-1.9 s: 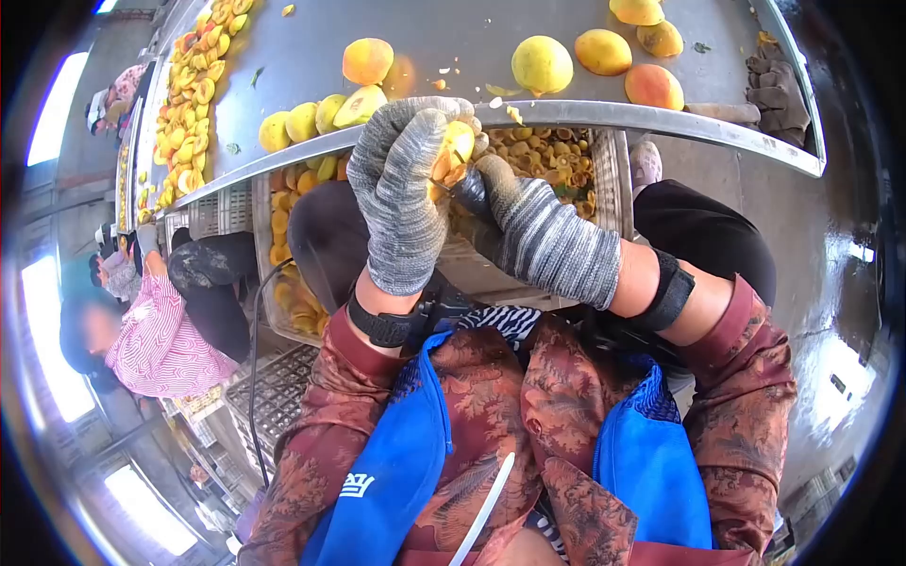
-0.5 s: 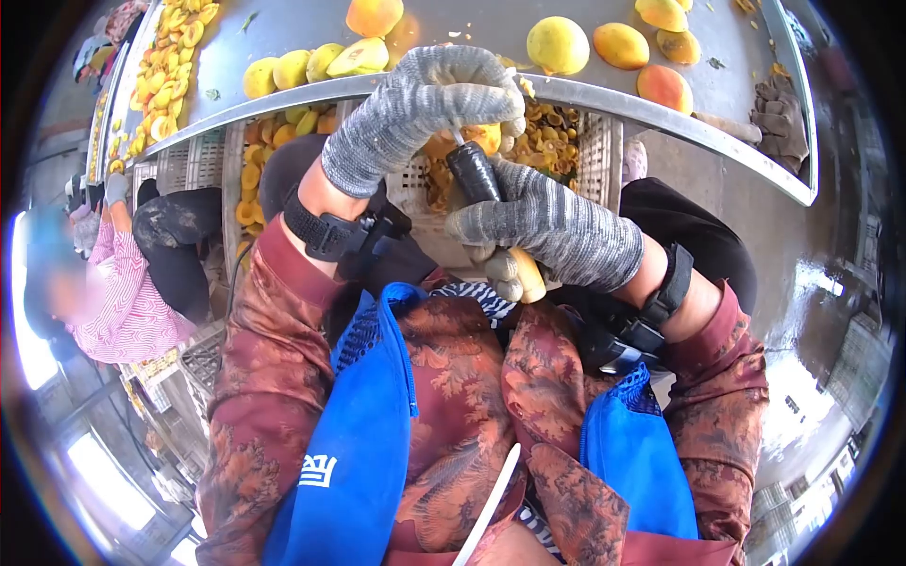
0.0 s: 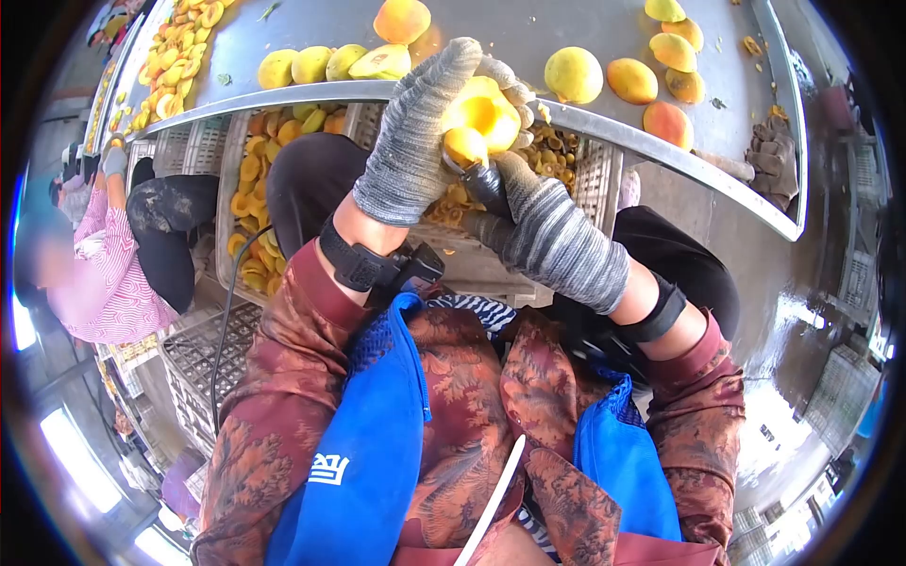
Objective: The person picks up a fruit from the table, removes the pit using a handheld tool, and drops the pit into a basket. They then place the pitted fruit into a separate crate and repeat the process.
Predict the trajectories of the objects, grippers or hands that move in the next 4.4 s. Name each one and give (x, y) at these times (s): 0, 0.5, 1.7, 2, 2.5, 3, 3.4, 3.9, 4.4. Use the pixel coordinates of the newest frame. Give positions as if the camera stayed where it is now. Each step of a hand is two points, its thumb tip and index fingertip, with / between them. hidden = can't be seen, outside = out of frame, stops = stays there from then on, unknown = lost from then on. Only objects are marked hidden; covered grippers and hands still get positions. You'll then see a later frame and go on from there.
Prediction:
pitting tool with black-taped wooden handle: (487, 187) (520, 174) (622, 128) (583, 127) (548, 144) (531, 158) (514, 169) (507, 179) (504, 184)
yellow peach half: (481, 113) (256, 170) hidden hidden hidden hidden hidden hidden hidden
orange-yellow peach half: (631, 81) (631, 81) (580, 30) (555, 72) (538, 98) (534, 117) (533, 125) (525, 125) (516, 130)
peach pit with yellow flesh: (464, 146) (495, 172) hidden hidden hidden hidden hidden hidden hidden
left hand: (462, 46)/(516, 89) (232, 123)/(237, 102) outside/(619, 2) outside/(588, 27) (512, 33)/(564, 43) (520, 59)/(555, 60) (543, 91)/(566, 85) (546, 78)/(565, 101) (552, 106)/(556, 118)
right hand: (469, 220)/(474, 181) (536, 176)/(540, 175) (587, 153)/(610, 106) (546, 150)/(580, 92) (524, 170)/(562, 84) (511, 193)/(537, 108) (500, 202)/(515, 118) (487, 220)/(501, 135) (478, 226)/(476, 158)

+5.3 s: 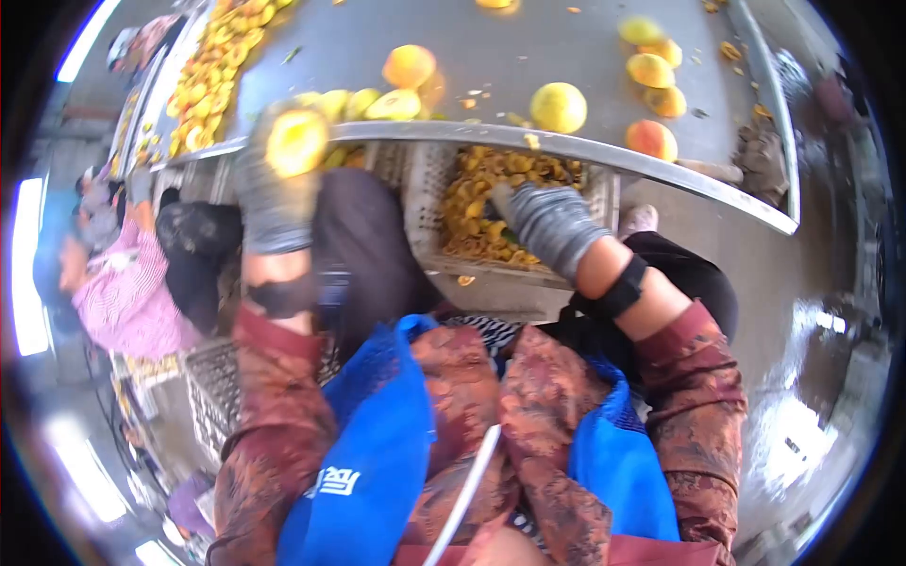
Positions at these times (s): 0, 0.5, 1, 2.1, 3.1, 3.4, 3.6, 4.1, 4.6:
pitting tool with black-taped wooden handle: (494, 209) (515, 237) (524, 245) (498, 158) (500, 176) (497, 194) (511, 185) (495, 201) (499, 195)
red-blushed peach half: (650, 140) (650, 140) (637, 104) (472, 130) (486, 126) (490, 147) (482, 126) (486, 150) (486, 153)
left hand: (314, 123)/(312, 105) (637, 127)/(670, 109) (631, 118)/(647, 88) (480, 112)/(488, 97) (471, 86)/(501, 83) (488, 112)/(504, 116) (481, 86)/(510, 78) (506, 117)/(514, 120) (525, 123)/(527, 136)
right hand: (501, 211)/(505, 205) (536, 239)/(532, 231) (545, 252)/(541, 240) (496, 180)/(502, 146) (487, 204)/(491, 157) (480, 219)/(486, 172) (487, 219)/(478, 193) (471, 233)/(466, 192) (487, 226)/(490, 235)

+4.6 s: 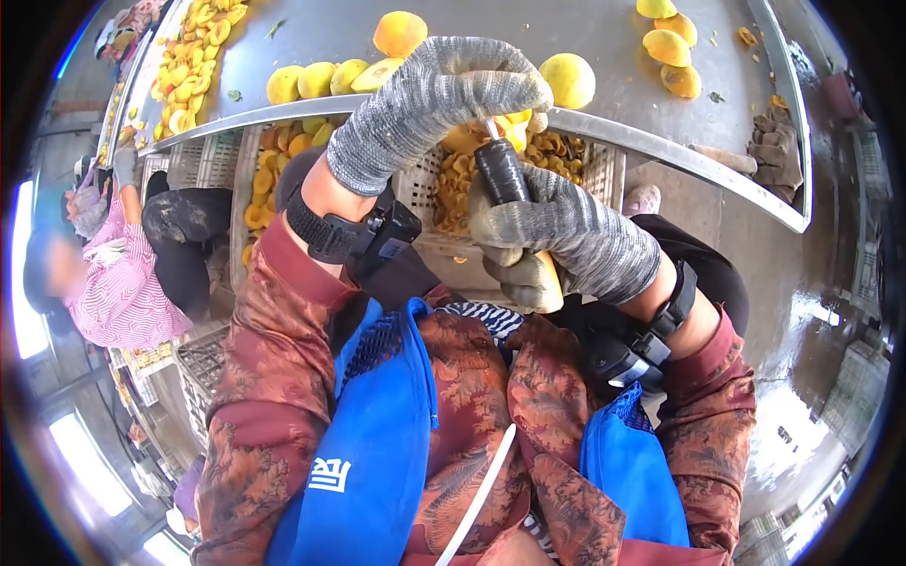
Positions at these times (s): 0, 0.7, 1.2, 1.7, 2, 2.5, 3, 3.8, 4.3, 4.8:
pitting tool with black-taped wooden handle: (505, 183) (486, 168) (513, 181) (515, 212) (507, 216) (641, 84) (621, 86) (527, 143) (509, 156) (510, 174)
red-blushed peach half: (488, 130) (478, 95) (263, 139) hidden hidden hidden hidden hidden hidden hidden
yellow peach half: outside outside outside outside outside outside (546, 68) (463, 95) (479, 113) (495, 131)
left hand: (538, 97)/(538, 112) (436, 28)/(498, 52) (257, 114)/(260, 97) outside outside outside (571, 110)/(576, 48) (440, 52)/(491, 38) (459, 76)/(498, 53) (483, 90)/(520, 80)
right hand: (490, 221)/(494, 229) (468, 195)/(474, 160) (534, 186)/(537, 181) (532, 219)/(536, 208) (523, 231)/(528, 214) (608, 85)/(605, 72) (588, 71)/(568, 77) (494, 174)/(521, 111) (488, 187)/(514, 100) (489, 207)/(505, 135)

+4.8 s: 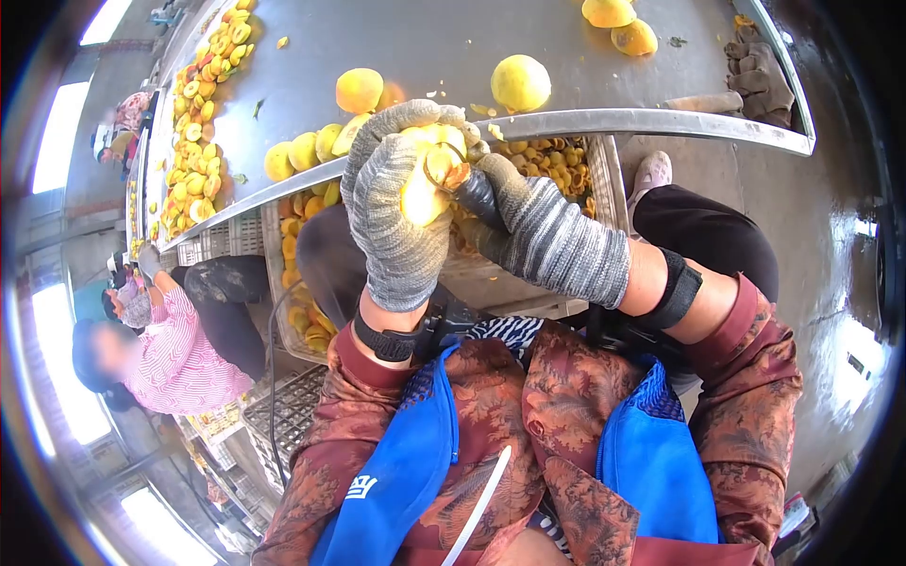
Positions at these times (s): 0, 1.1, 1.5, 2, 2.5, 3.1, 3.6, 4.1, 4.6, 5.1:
pitting tool with black-taped wooden handle: (478, 197) (471, 205) (474, 214) (474, 221) (475, 221) (481, 215) (474, 221) (470, 223) (478, 175) (501, 182)
yellow peach half: (430, 173) (433, 172) (437, 169) (437, 181) (441, 176) (446, 172) (442, 174) (437, 165) (437, 158) (277, 257)
peach pit with yellow flesh: hidden hidden hidden hidden hidden hidden hidden hidden (447, 157) (472, 174)
left hand: (397, 146)/(437, 117) (413, 137)/(436, 117) (423, 139)/(452, 123) (448, 145)/(472, 142) (455, 136)/(480, 140) (461, 132)/(479, 127) (460, 133)/(488, 143) (420, 123)/(478, 122) (449, 141)/(446, 122) (256, 217)/(254, 203)
right hand: (469, 234)/(463, 162) (456, 244)/(450, 176) (468, 265)/(442, 198) (455, 261)/(445, 206) (457, 265)/(444, 231) (465, 259)/(445, 220) (462, 270)/(448, 236) (460, 267)/(453, 253) (486, 195)/(475, 158) (528, 183)/(526, 173)

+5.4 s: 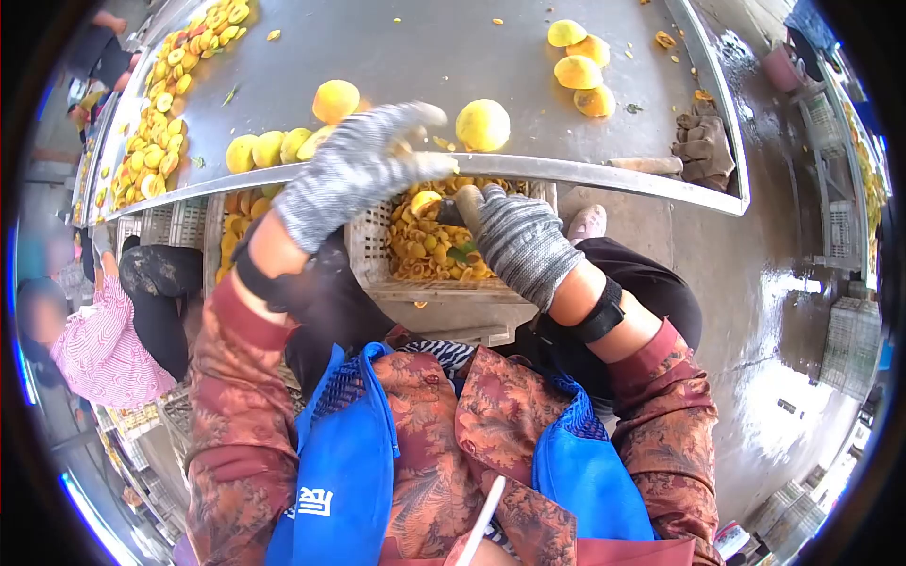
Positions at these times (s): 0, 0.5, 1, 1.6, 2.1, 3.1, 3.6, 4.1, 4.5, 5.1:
pitting tool with black-taped wooden handle: (452, 212) (503, 190) (483, 222) (475, 178) (471, 143) (443, 194) (440, 199) (437, 213) stops
large pale yellow peach half: (483, 125) (483, 125) (494, 128) (419, 142) (433, 182) (399, 168) (400, 173) (405, 184) (404, 187) (393, 186)
left hand: (430, 168)/(426, 131) (480, 177)/(492, 165) (494, 142)/(505, 98) (383, 77)/(443, 91) (450, 160)/(439, 115) (343, 110)/(415, 116) (346, 122)/(412, 122) (374, 138)/(418, 139) (357, 145)/(408, 138) (333, 143)/(398, 132)
right hand: (480, 213)/(481, 206) (530, 204)/(528, 192) (508, 227)/(508, 221) (454, 206)/(477, 164) (467, 157)/(465, 119) (431, 219)/(442, 168) (426, 226)/(440, 166) (426, 248)/(435, 190) (426, 247)/(433, 200) (424, 231)/(432, 173)

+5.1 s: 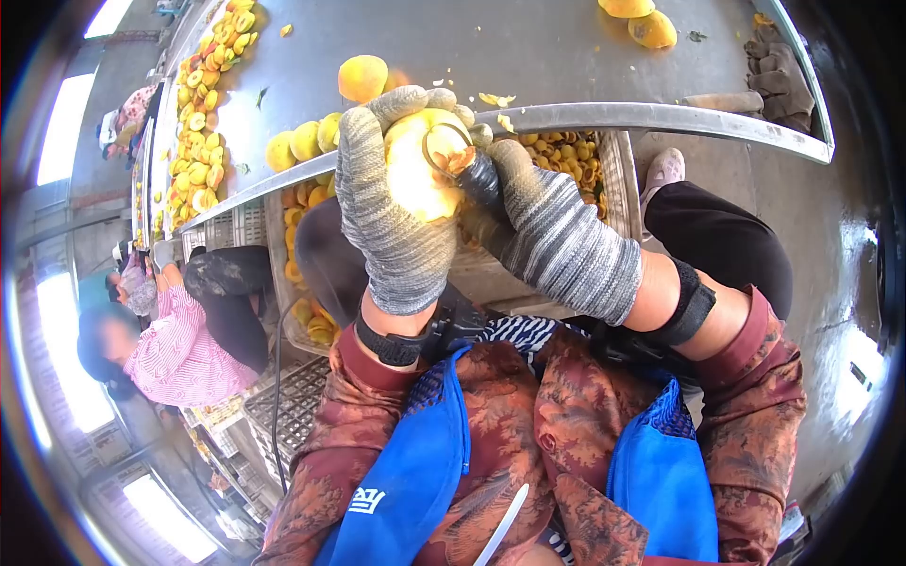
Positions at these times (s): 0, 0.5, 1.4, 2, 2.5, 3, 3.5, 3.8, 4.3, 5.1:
pitting tool with black-taped wooden handle: (480, 183) (477, 202) (482, 221) (480, 241) (474, 252) (470, 258) (462, 265) (477, 212) (507, 187) (521, 232)
large pale yellow peach half: (426, 163) (429, 179) (419, 171) (442, 202) (432, 211) (439, 217) (418, 215) (418, 194) (270, 257) hidden
left hand: (336, 132)/(416, 99) (365, 149)/(427, 118) (390, 136)/(450, 109) (469, 196)/(490, 170) (465, 210)/(496, 182) (469, 209)/(502, 187) (414, 171)/(471, 180) (424, 149)/(453, 160) (254, 221)/(243, 210) (675, 21)/outside
right hand: (475, 209)/(471, 139) (471, 232)/(469, 175) (455, 276)/(451, 221) (464, 291)/(457, 249) (454, 311)/(460, 292) (457, 313)/(469, 310) (455, 316)/(466, 322) (490, 230)/(472, 199) (533, 189)/(532, 177) (549, 233)/(547, 219)

